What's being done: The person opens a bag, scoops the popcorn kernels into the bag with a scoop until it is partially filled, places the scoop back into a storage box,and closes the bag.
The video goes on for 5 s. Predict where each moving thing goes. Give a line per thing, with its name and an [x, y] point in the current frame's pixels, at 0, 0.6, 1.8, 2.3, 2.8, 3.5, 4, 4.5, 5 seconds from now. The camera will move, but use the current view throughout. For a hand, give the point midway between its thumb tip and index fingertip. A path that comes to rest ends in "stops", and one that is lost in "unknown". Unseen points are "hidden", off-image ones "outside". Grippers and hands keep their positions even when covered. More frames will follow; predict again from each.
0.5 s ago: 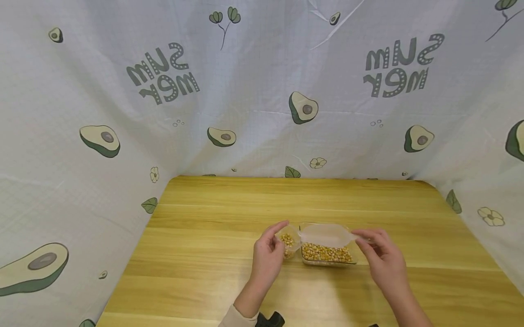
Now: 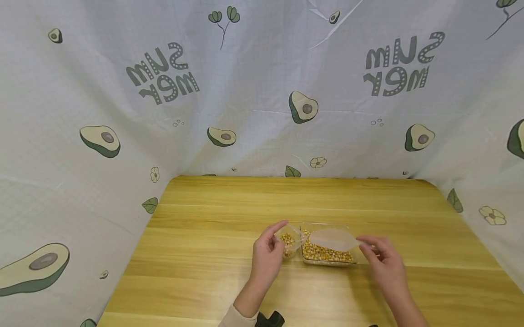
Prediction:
translucent plastic scoop: [337, 240] [334, 244] [348, 244] stops
right hand: [371, 243] [366, 246] [312, 240] [311, 239] [313, 238] [312, 232] [312, 231] [301, 231] [298, 233]

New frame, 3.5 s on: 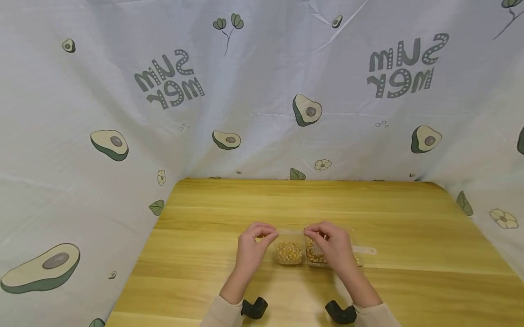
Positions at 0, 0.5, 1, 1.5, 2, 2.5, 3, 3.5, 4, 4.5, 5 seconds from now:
right hand: [315, 234] [316, 233] [305, 234] [302, 235] [303, 235] [302, 237] [302, 236] [299, 236] [300, 236] [311, 235] [311, 235]

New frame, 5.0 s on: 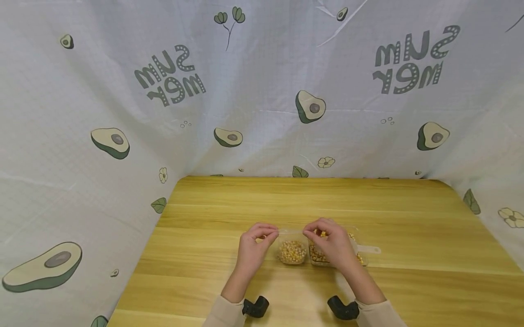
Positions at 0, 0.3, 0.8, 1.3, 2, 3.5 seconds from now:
left hand: [289, 236] [290, 236] [299, 236] [300, 236] [293, 237] [288, 233]
right hand: [314, 234] [305, 235] [305, 236] [302, 235] [294, 236] [317, 231]

